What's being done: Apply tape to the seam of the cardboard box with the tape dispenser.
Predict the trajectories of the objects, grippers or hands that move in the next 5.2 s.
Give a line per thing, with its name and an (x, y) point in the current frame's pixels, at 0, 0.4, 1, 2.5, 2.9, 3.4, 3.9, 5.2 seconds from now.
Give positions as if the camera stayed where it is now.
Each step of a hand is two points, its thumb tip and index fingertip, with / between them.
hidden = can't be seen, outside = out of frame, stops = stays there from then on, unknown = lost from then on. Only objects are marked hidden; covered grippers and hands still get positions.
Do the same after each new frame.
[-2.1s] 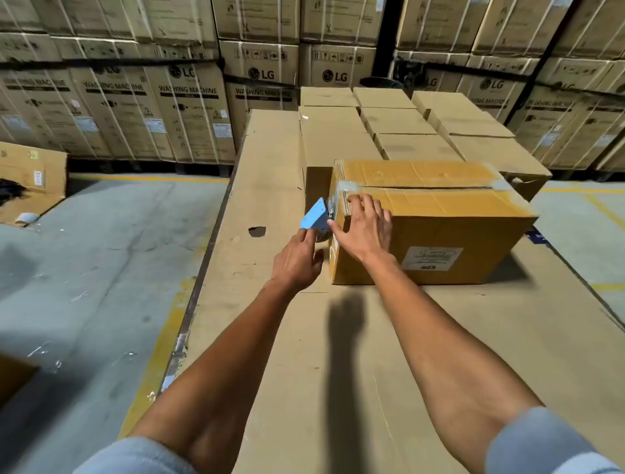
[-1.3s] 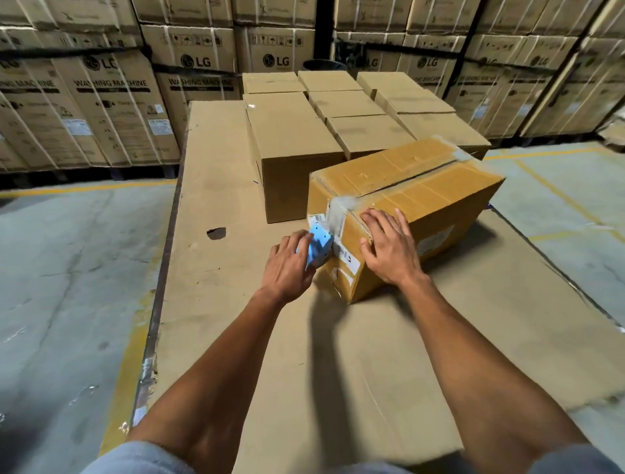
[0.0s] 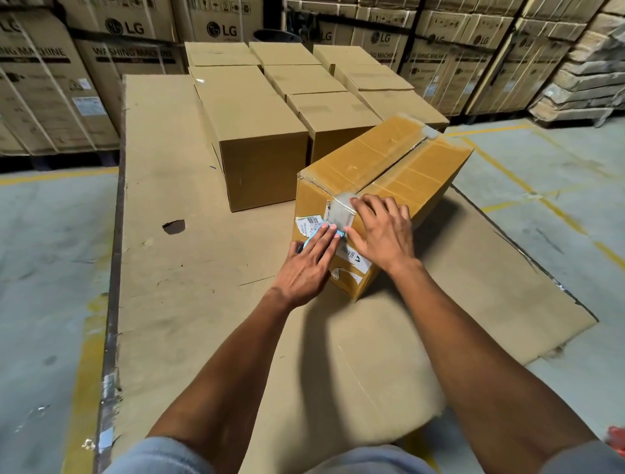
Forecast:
blue tape dispenser with tape roll: (321, 240) (325, 239) (324, 241) (325, 239) (325, 260) (310, 239) (306, 228) (293, 237)
left hand: (326, 268)/(332, 233) (328, 261)/(331, 231) (323, 273)/(334, 234) (328, 265)/(333, 231) (322, 290)/(329, 257) (310, 262)/(314, 234) (309, 252)/(308, 219) (292, 287)/(297, 240)
right hand: (349, 228)/(359, 201) (344, 238)/(358, 201) (345, 235)/(358, 200) (340, 233)/(339, 191) (340, 239)/(340, 191) (339, 234)/(341, 193) (315, 239)/(310, 197) (290, 213)/(305, 220)

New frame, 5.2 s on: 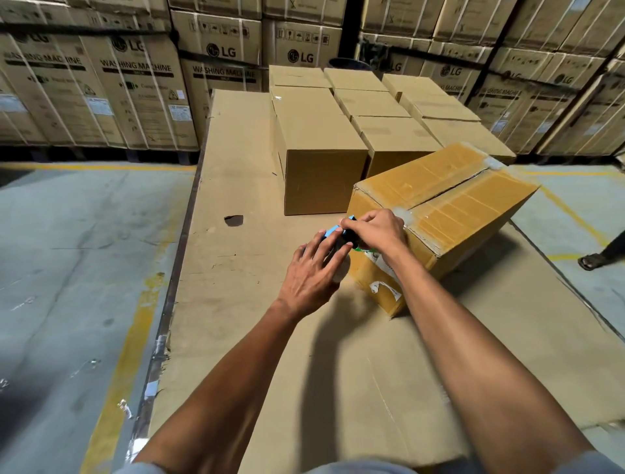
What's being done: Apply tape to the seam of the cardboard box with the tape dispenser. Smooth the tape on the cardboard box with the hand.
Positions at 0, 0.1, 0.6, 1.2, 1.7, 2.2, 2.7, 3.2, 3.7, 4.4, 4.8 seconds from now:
yellow-brown cardboard box with labels: (437, 222) (437, 222) (437, 222) (437, 222) (437, 222) (434, 221) (433, 226) (439, 238) (438, 238) (433, 238) (432, 236)
blue tape dispenser with tape roll: (339, 244) (336, 246) (316, 278) (299, 298) (303, 288) (268, 278) stops
left hand: (332, 289)/(343, 246) (326, 290)/(340, 248) (293, 309)/(312, 269) (285, 304)/(297, 278) (312, 273)/(316, 252) (386, 220)/(386, 203) (396, 233)/(395, 217) (440, 254)/(423, 238) (433, 271)/(424, 239) (435, 274)/(424, 237) (437, 261)/(424, 237)
right hand: (342, 219)/(354, 228) (342, 221)/(351, 232) (321, 258)/(326, 268) (309, 270)/(314, 282) (334, 241)/(326, 240) (394, 217)/(411, 210) (406, 233)/(420, 226) (453, 254)/(457, 243) (442, 269)/(456, 247) (440, 272)/(458, 245) (448, 267)/(458, 245)

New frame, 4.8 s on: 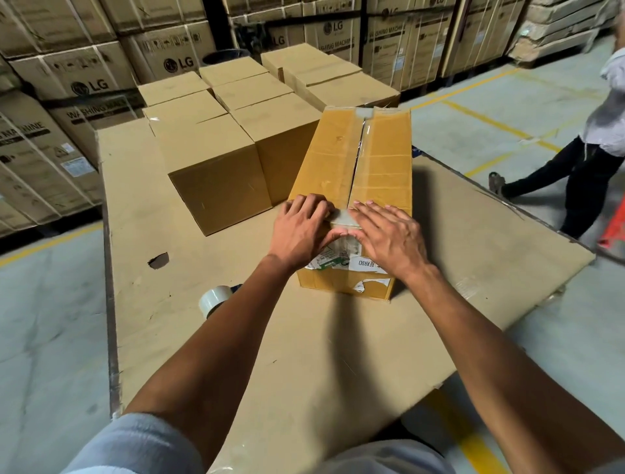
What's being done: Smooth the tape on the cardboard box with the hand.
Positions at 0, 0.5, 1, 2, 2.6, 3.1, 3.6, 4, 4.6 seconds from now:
yellow-brown cardboard box with labels: (353, 197) (355, 198) (354, 199) (353, 200) (354, 199) (353, 199) (367, 197) (370, 188) (370, 186)
left hand: (342, 227)/(326, 209) (347, 228)/(326, 209) (345, 229)/(327, 209) (346, 242)/(327, 210) (345, 247)/(338, 209) (347, 236)/(334, 203) (291, 233)/(276, 203) (315, 224)/(286, 217) (315, 224)/(314, 238)
right hand: (355, 228)/(357, 204) (360, 227)/(357, 204) (358, 229)/(358, 204) (351, 246)/(358, 204) (350, 247)/(358, 202) (343, 240)/(348, 204) (301, 244)/(290, 212) (321, 228)/(297, 209) (316, 230)/(294, 202)

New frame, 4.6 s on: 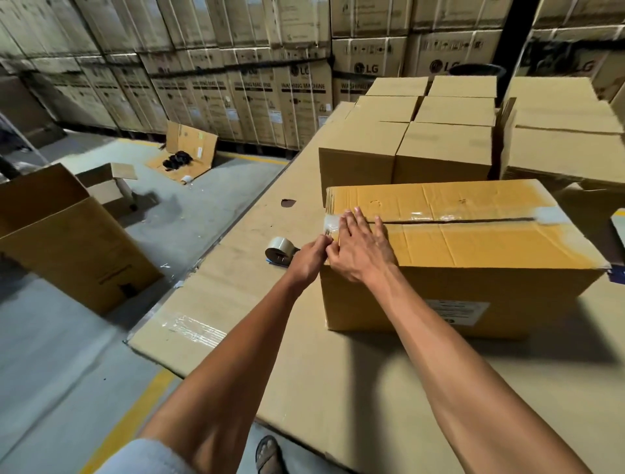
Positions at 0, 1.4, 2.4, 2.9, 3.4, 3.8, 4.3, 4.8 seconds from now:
yellow-brown cardboard box with labels: (456, 256) (457, 257) (460, 257) (458, 256) (456, 254) (441, 252) (431, 237) (428, 227)
left hand: (331, 236)/(338, 250) (327, 233)/(325, 216) (342, 237)/(341, 217) (343, 235)/(340, 219) (348, 244)/(345, 223) (368, 259)/(357, 216) (378, 235)/(372, 201) (373, 213)/(368, 178)
right hand: (331, 241)/(342, 212) (327, 242)/(331, 215) (349, 237)/(357, 213) (352, 238)/(360, 212) (357, 238)/(360, 213) (388, 247)/(412, 224) (423, 246)/(446, 211) (420, 227)/(439, 196)

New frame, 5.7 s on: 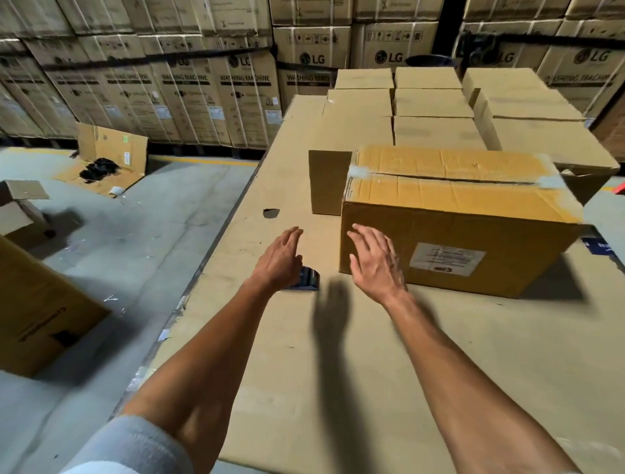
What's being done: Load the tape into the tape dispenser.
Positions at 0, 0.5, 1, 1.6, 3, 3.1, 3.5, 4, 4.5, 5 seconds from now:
blue tape dispenser with tape roll: (299, 279) (290, 273) (292, 275) (294, 276) (297, 273) (298, 273) (296, 273) (296, 272) (296, 272) (293, 250)
left hand: (300, 256)/(299, 228) (282, 271)/(282, 251) (286, 268)/(294, 260) (283, 271)/(288, 261) (302, 273)/(297, 261) (299, 273)/(297, 261) (291, 266)/(291, 258) (294, 273)/(293, 260) (285, 286)/(302, 265) (284, 263)/(299, 243)
right hand: (354, 258)/(354, 234) (314, 273)/(319, 276) (311, 278)/(311, 281) (317, 277)/(315, 279) (322, 275)/(327, 273) (324, 276)/(328, 273) (326, 276)/(325, 275) (331, 282)/(327, 283) (309, 286)/(319, 280) (309, 265)/(317, 253)

